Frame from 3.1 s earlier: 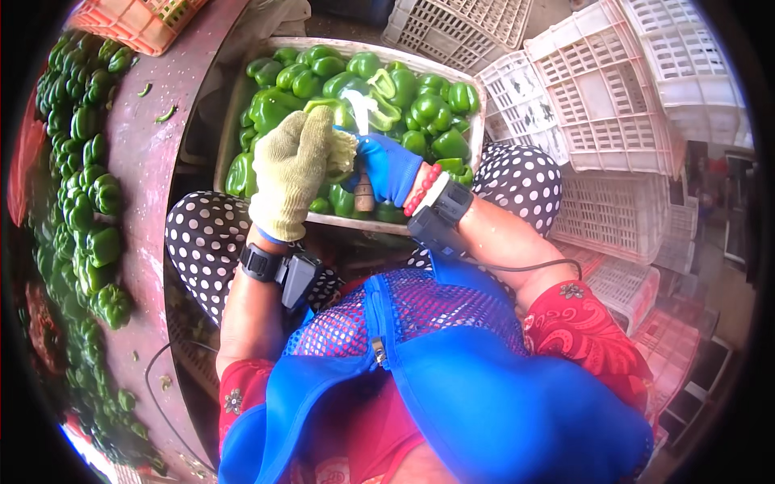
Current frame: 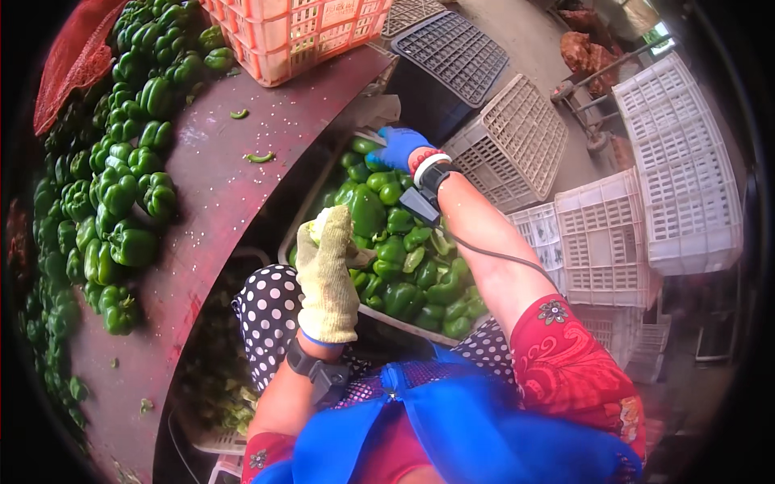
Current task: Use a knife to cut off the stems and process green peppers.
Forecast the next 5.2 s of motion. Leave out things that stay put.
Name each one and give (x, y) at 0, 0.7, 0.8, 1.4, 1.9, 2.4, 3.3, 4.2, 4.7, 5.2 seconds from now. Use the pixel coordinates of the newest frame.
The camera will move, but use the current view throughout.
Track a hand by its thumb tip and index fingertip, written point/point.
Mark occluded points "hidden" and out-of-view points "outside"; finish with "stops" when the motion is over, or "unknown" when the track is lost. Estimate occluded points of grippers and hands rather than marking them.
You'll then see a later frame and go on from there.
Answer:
curved knife with wooden handle: (373, 138) (362, 138) (374, 133) (449, 227) (439, 233) (458, 230) (483, 208) (440, 271) (451, 237) (417, 243)
cut green pepper with pale core: (322, 227) (348, 210) (353, 211) (413, 235) (409, 240) (414, 240) hidden hidden hidden hidden
whole green bell pepper: hidden hidden hidden hidden hidden hidden hidden (417, 280) (415, 229) (413, 231)
left hand: (340, 213)/(344, 219) (318, 197)/(362, 209) (315, 198)/(363, 205) (410, 245)/(405, 234) (415, 254)/(412, 244) (401, 254)/(401, 241) (241, 367)/(230, 365) (430, 314)/(400, 233) (415, 241)/(416, 226) (417, 243)/(411, 233)
right hand: (369, 160)/(380, 135) (359, 158)/(366, 141) (361, 157)/(368, 136) (428, 228)/(414, 222) (416, 236)/(407, 234) (445, 226)/(429, 217) (472, 196)/(458, 189) (446, 261)/(394, 238) (434, 250)/(430, 207) (420, 256)/(424, 211)

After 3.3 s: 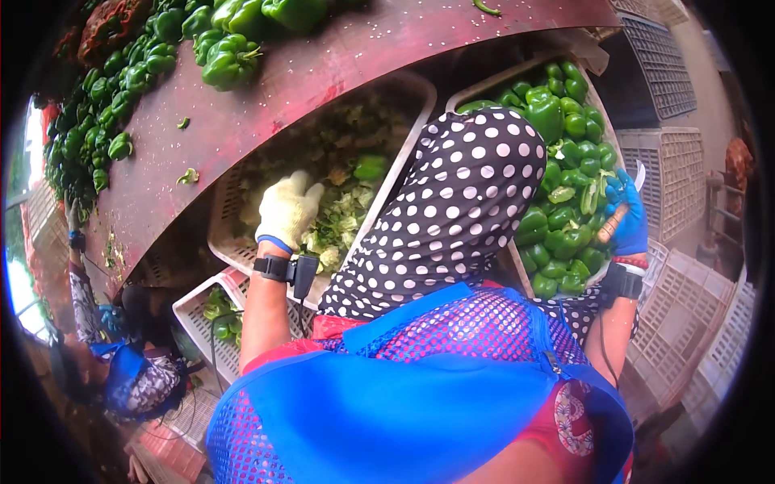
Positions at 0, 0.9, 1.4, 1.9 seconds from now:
curved knife with wooden handle: (627, 202) (606, 212) (609, 198) (577, 181)
whole green bell pepper: hidden (606, 198) (594, 165) (591, 165)
left hand: (323, 192)/(311, 184) (597, 239)/(615, 146) (592, 174)/(592, 164) (591, 177)/(585, 166)
right hand: (627, 184)/(617, 170) (627, 204)/(586, 154) (596, 196)/(609, 159) (572, 195)/(597, 160)

